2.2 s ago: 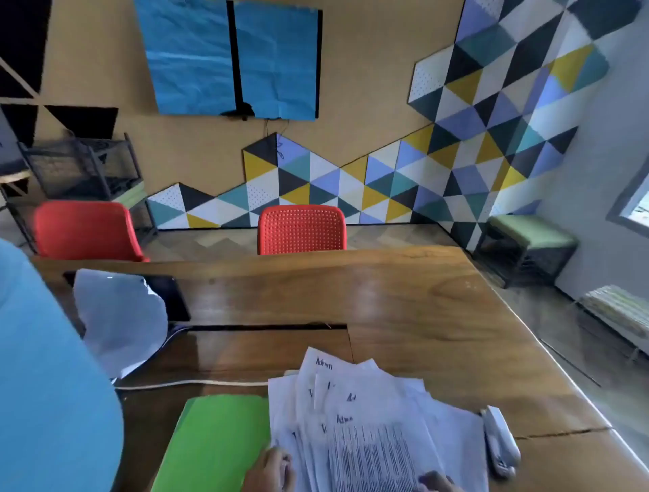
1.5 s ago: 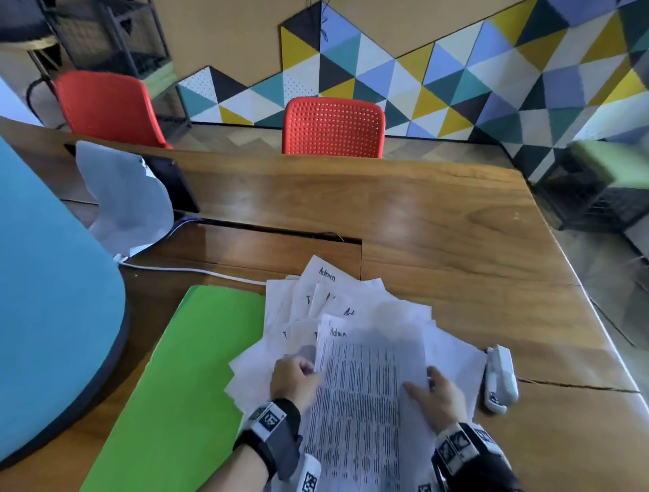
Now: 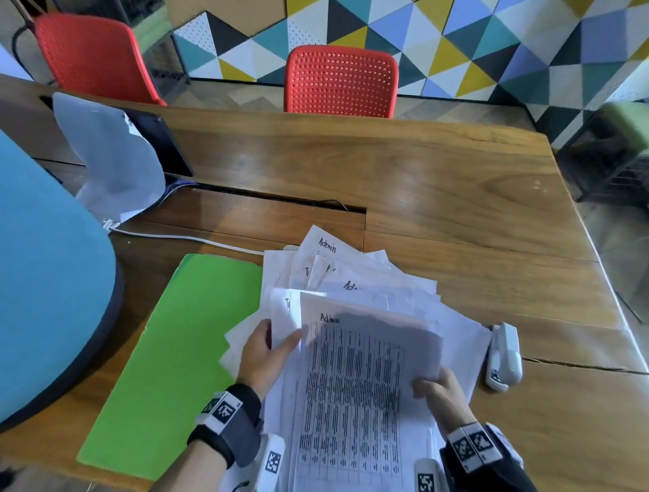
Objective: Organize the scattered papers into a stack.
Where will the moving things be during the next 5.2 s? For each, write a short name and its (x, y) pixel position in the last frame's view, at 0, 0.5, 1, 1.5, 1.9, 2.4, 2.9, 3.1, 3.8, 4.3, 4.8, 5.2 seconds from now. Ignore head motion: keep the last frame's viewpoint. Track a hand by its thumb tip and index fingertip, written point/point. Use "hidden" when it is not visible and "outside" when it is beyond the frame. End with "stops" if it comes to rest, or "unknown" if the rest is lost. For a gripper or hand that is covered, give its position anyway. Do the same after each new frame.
stack of printed papers: (360, 396) (376, 405) (367, 392) (375, 405) (372, 371) (361, 405) (359, 382) (358, 384) (358, 391) (389, 367) (394, 358) (417, 358)
printed sheet headed ADMIN: hidden hidden hidden hidden hidden hidden hidden hidden hidden (310, 324) (333, 292) (361, 337)
left hand: (301, 331)/(291, 325) (311, 301)/(328, 311) (317, 324)/(322, 325) (342, 347)/(337, 341) (333, 336)/(318, 362) (297, 311)/(280, 331) (299, 328)/(302, 315) (302, 330)/(310, 326) (282, 330)/(276, 329) (297, 338)/(294, 344) (346, 304)/(340, 309) (431, 325)/(424, 350)
right hand: (416, 392)/(417, 382) (419, 395)/(422, 395) (420, 389)/(416, 363) (428, 390)/(428, 375) (425, 368)/(422, 365) (414, 379)/(408, 368) (402, 369)/(400, 347) (399, 377)/(396, 360) (407, 404)/(392, 379) (431, 371)/(429, 363) (422, 344)/(427, 355) (433, 344)/(407, 340)

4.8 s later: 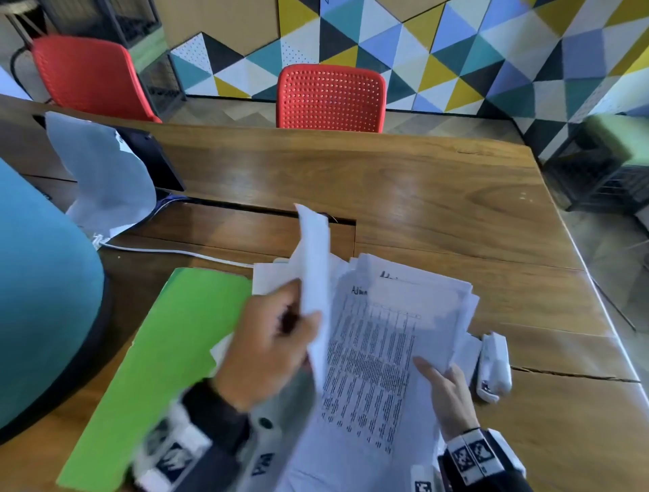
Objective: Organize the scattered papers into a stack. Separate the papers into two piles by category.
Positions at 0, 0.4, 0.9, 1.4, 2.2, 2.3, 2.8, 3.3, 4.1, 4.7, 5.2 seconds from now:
stack of printed papers: (383, 370) (405, 369) (436, 371) (424, 369) (381, 360) (393, 375) (370, 384) (356, 381) (356, 366) (371, 375) (318, 379)
printed sheet headed ADMIN: (314, 304) (349, 349) (436, 361) (422, 361) hidden hidden hidden hidden hidden hidden hidden
printed sheet headed Admin: (316, 268) (316, 268) (316, 268) (316, 268) (320, 252) (332, 261) (279, 302) (304, 316) (366, 357) hidden hidden
printed sheet headed Task list: hidden (273, 350) (301, 378) (294, 376) (270, 370) (312, 381) (354, 370) (348, 354) hidden hidden hidden
printed sheet headed Admin: hidden hidden hidden hidden hidden hidden hidden (234, 316) (249, 344) (300, 357) (316, 388)
left hand: (327, 316)/(322, 321) (418, 336)/(411, 361) (264, 343)/(237, 334) (254, 354)/(246, 344) (323, 304)/(316, 303) (368, 315)/(352, 316) (249, 247)/(252, 265) (249, 353)/(241, 372) (229, 323)/(217, 342) (355, 333)/(335, 346) (285, 328)/(255, 312)
right hand: (410, 355)/(416, 366) (420, 355)/(395, 352) (483, 384)/(482, 372) (469, 384)/(468, 380) (403, 348)/(400, 336) (396, 352)/(394, 342) (432, 354)/(400, 353) (383, 365)/(389, 363) (392, 385)/(397, 370) (385, 348)/(390, 348) (353, 374)/(357, 364)

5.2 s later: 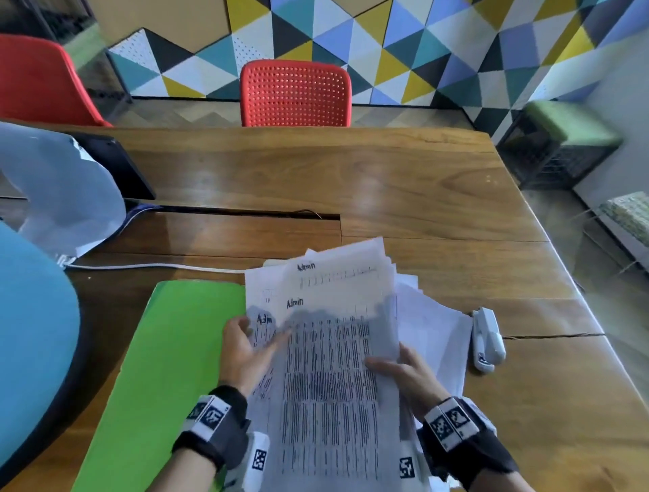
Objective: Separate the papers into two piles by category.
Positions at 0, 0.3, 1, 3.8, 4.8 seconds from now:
stack of printed papers: (330, 375) (331, 275) (343, 297) (374, 408) (348, 389)
printed sheet headed Admin: (330, 385) (322, 306) hidden hidden hidden
left hand: (289, 329)/(254, 318) (299, 314)/(289, 289) (284, 299)/(258, 317) (321, 332)/(316, 336) (324, 373)/(308, 351)
right hand: (365, 365)/(365, 356) (362, 318)/(361, 302) (384, 303)/(385, 325) (403, 397)/(409, 383) (393, 377)/(395, 353)

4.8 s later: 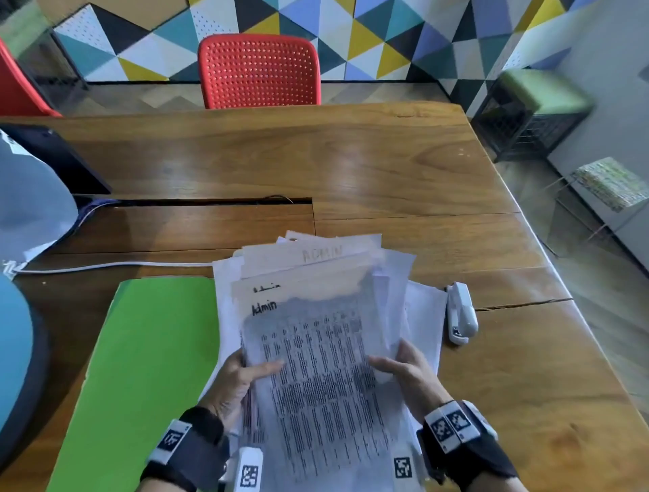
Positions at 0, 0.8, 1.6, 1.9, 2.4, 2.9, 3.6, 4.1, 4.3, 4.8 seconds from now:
stack of printed papers: (322, 375) (327, 381) (324, 389) (302, 377) (301, 370) (247, 387) (266, 403) (269, 382) stops
printed sheet headed Admin: hidden hidden hidden hidden hidden (333, 335) (259, 306) (261, 362) stops
printed sheet headed Admin: hidden hidden hidden hidden hidden hidden (344, 297) (350, 320) (348, 316) (274, 266)
left hand: (295, 363)/(282, 340) (295, 343)/(278, 343) (237, 311)/(234, 330) (226, 315)/(239, 310) (265, 345)/(250, 320) (187, 355)/(183, 355) (204, 339)/(209, 328) (225, 352)/(217, 352) (226, 352)/(220, 349) (215, 347)/(220, 340)
right hand: (365, 360)/(370, 335) (359, 353)/(373, 345) (360, 350)/(356, 332) (331, 345)/(332, 333) (334, 349)/(332, 332) (367, 358)/(394, 344) (285, 372)/(274, 358) (377, 351)/(392, 345) (370, 360)/(386, 363) (299, 340)/(292, 328)

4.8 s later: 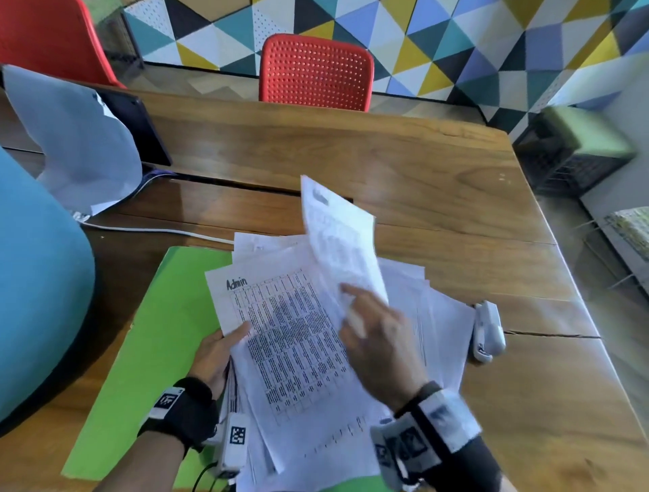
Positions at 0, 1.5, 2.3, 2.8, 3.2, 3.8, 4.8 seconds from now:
stack of printed papers: (299, 365) (252, 338) (314, 359) (369, 240) (366, 290) (323, 216) (382, 300)
printed sheet headed Admin: (343, 249) (243, 332) hidden hidden hidden hidden hidden
printed sheet headed Task list: hidden (475, 280) (314, 364) hidden hidden hidden hidden
left hand: (255, 321)/(256, 316) (213, 307)/(209, 292) (272, 339)/(275, 312) (316, 288)/(293, 275) (303, 290)/(308, 265) (301, 254)/(293, 236) (310, 290)/(302, 265)
right hand: (347, 324)/(340, 312) (512, 285)/(505, 297) (351, 355)/(361, 350) (414, 296)/(414, 292) (385, 313)/(390, 312) (397, 323)/(426, 298) (452, 332)/(466, 308)

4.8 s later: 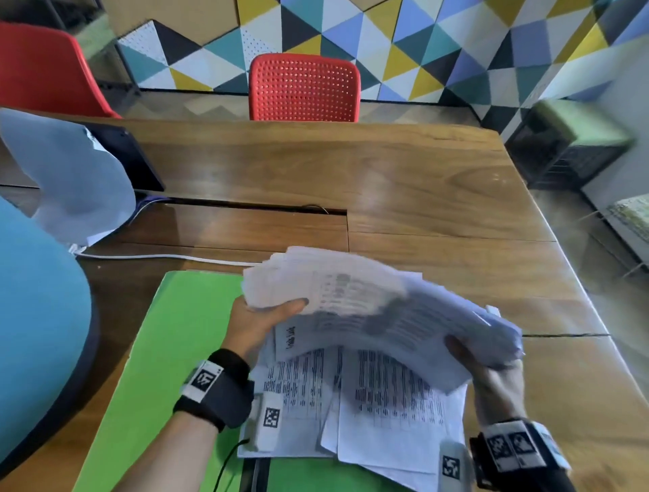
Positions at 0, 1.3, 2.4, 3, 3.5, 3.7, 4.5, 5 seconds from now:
stack of printed papers: (375, 314) (385, 306) (377, 298) (387, 295) (380, 297) (383, 293) (371, 284) (396, 277)
left hand: (303, 309)/(294, 284) (317, 285)/(303, 261) (317, 281)/(305, 266) (316, 277)/(295, 257) (315, 272)/(299, 259) (327, 267)/(303, 255) (390, 241)/(343, 235) (346, 262)/(326, 262)
right hand: (449, 344)/(461, 318) (513, 312)/(501, 297) (444, 335)/(449, 327) (452, 323)/(466, 305) (460, 318)/(465, 315) (441, 308)/(458, 299) (415, 288)/(448, 231) (435, 292)/(426, 278)

